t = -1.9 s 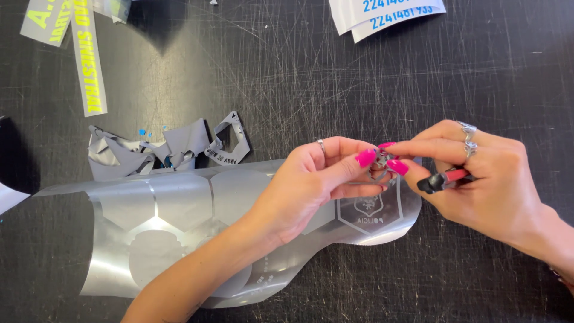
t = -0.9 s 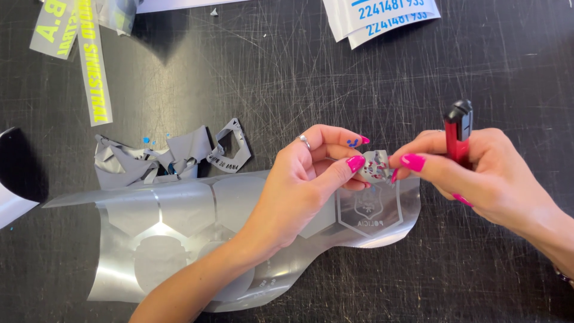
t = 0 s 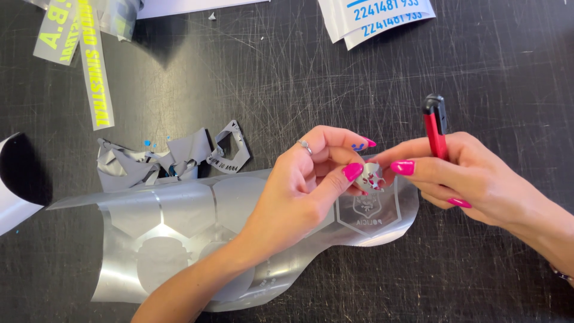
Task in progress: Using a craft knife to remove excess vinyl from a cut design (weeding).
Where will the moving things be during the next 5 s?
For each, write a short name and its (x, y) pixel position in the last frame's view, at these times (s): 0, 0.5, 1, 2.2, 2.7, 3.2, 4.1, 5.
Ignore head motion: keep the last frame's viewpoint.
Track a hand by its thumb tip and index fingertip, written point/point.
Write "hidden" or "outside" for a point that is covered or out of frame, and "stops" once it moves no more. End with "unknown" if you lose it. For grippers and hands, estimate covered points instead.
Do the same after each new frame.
red and black craft knife: (436, 130) (466, 138) (475, 145) (464, 134) (432, 151) (451, 148) (456, 146) (459, 140)
small grey shield-shaped vinyl piece: (371, 177) (377, 175) (394, 185) (381, 180) (373, 176) (379, 174) (382, 177) (385, 181)
left hand: (357, 169)/(368, 150) (349, 162)/(359, 145) (377, 196)/(375, 154) (355, 164)/(358, 145) (354, 162)/(357, 143) (360, 173)/(359, 147) (352, 174)/(358, 150) (355, 171)/(357, 146)
right hand: (406, 166)/(370, 167) (409, 175)/(397, 187) (416, 181)/(403, 194) (420, 173)/(409, 193) (399, 179)/(374, 183) (400, 182)/(397, 198) (411, 178)/(409, 198) (415, 180)/(414, 205)

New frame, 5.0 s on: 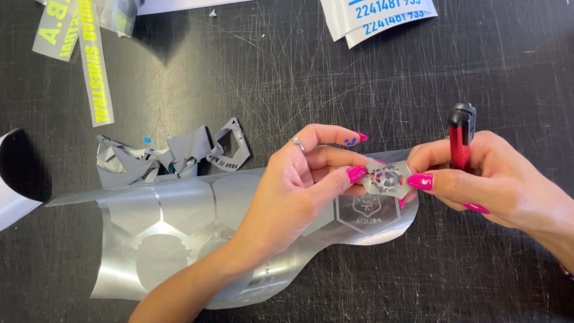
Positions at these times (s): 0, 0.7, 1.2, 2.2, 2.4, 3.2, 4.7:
red and black craft knife: (461, 138) (434, 137) (438, 107) (437, 122) (419, 146) (421, 152) (455, 126)
small grey shield-shaped vinyl piece: (387, 179) (391, 160) (407, 119) stops
clear carrier sheet with grey vinyl badges: (246, 227) (246, 227) (245, 217) (253, 215) (256, 215) (251, 221) (257, 213)
left hand: (357, 169)/(359, 143) (349, 150)/(338, 154) (321, 176)/(337, 158) (335, 174)/(353, 154) (336, 175)/(357, 158) (341, 170)/(362, 161) (339, 212)/(338, 173)
right hand: (417, 178)/(415, 203) (413, 162)/(405, 178) (428, 123)/(434, 147) (421, 134)/(436, 160) (402, 157)/(401, 147) (404, 163)/(402, 164) (420, 141)/(419, 129)

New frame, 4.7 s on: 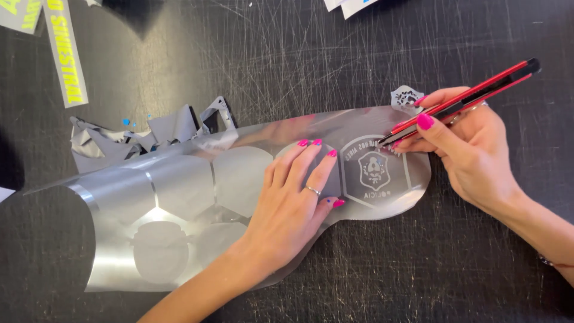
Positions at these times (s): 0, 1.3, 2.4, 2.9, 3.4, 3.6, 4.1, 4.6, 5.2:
red and black craft knife: (459, 103) (486, 119) (472, 141) (473, 140) (469, 140) (456, 141) (442, 140) (433, 134) (447, 159)
clear carrier sheet with grey vinyl badges: (246, 200) (245, 199) (245, 200) (245, 200) (245, 200) (245, 200) (240, 203) (246, 196) (348, 169)
left hand: (333, 197)/(332, 156) (336, 197)/(324, 155) (333, 196)/(320, 151) (336, 196)/(321, 150) (216, 157)/(213, 113) (173, 219)/(181, 189) (208, 256)/(203, 180) (220, 251)/(159, 182) (326, 228)/(277, 156)
right hand: (420, 120)/(420, 108) (428, 134)/(438, 132) (418, 148)/(431, 139) (419, 148)/(432, 138) (418, 143)/(429, 141) (417, 142)/(428, 139) (417, 140)/(425, 142) (434, 126)/(438, 122) (429, 160)/(426, 145)

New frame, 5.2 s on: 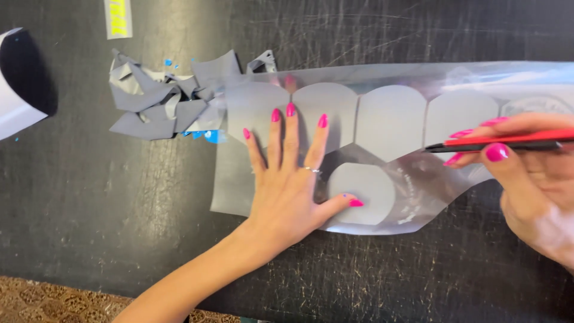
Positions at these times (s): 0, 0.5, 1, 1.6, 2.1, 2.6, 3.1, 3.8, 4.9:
red and black craft knife: (511, 142) (518, 110) (512, 102) (507, 108) (510, 105) (518, 107) (524, 113) stops
clear carrier sheet with grey vinyl badges: (389, 146) (428, 128) (428, 128) (428, 127) (428, 127) (432, 129) stops
left hand: (359, 202)/(325, 119) (390, 179)/(352, 104) (319, 187)/(326, 89) (319, 184)/(329, 89) (318, 183)/(329, 90) (342, 177)/(361, 105) (377, 202)/(413, 171) (379, 198)/(412, 159) (381, 194)/(414, 158)
right hand: (491, 141)/(489, 126) (471, 119)/(464, 113) (473, 111)/(464, 110) (468, 116)/(459, 114) (477, 110)/(469, 108) (473, 118)/(472, 111) (467, 125)/(480, 120) (463, 125)/(475, 122) (462, 121)/(469, 127)

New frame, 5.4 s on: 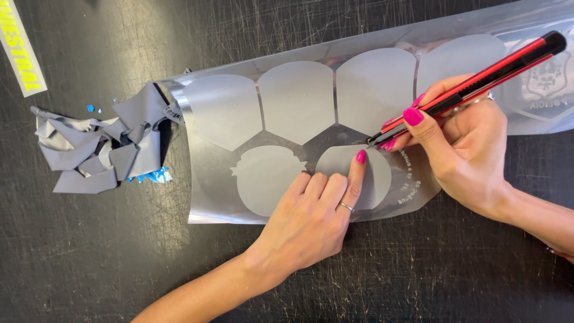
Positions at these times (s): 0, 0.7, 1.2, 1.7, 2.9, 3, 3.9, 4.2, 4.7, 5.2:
left hand: (336, 200)/(361, 158) (335, 201)/(361, 159) (336, 201)/(360, 159) (337, 180)/(340, 179) (355, 155)/(347, 146) (350, 153)/(348, 147) (347, 177)/(356, 157) (341, 178)/(359, 153) (346, 178)/(355, 155) (346, 178)/(355, 155)
right hand: (408, 110)/(413, 114) (403, 112)/(413, 114) (400, 112)/(410, 115) (401, 111)/(409, 132) (403, 109)/(413, 112) (403, 109)/(411, 117) (404, 110)/(413, 112) (403, 111)/(406, 131) (404, 111)/(416, 110) (403, 111)/(413, 113)

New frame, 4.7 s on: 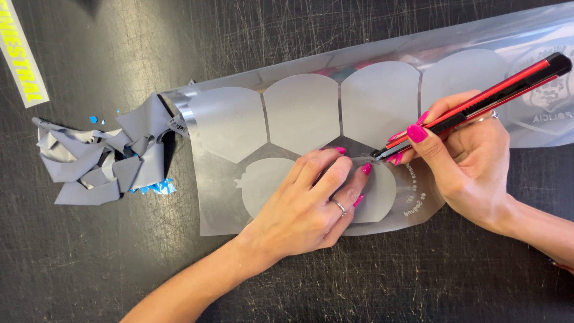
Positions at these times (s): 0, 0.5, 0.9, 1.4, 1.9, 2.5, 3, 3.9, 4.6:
red and black craft knife: (472, 109) (470, 109) (470, 108) (471, 108) (471, 109) (470, 109) (474, 107) (491, 84) (493, 79)
clear carrier sheet with grey vinyl badges: (381, 135) (381, 135) (381, 135) (381, 135) (381, 135) (381, 135) (381, 135) (381, 135) (373, 110)
left hand: (354, 193)/(363, 170) (354, 193)/(363, 171) (354, 187)/(364, 169) (369, 161)/(369, 154) (364, 157)/(373, 157) (361, 153)/(369, 159) (365, 159)/(369, 156) (355, 196)/(376, 175) (355, 173)/(364, 150)
right hand: (412, 126)/(423, 125) (411, 127)/(420, 128) (412, 127)/(418, 132) (416, 130)/(423, 130) (419, 129)/(425, 129) (417, 127)/(413, 146) (419, 127)/(413, 150) (439, 103)/(426, 90) (435, 101)/(425, 123)

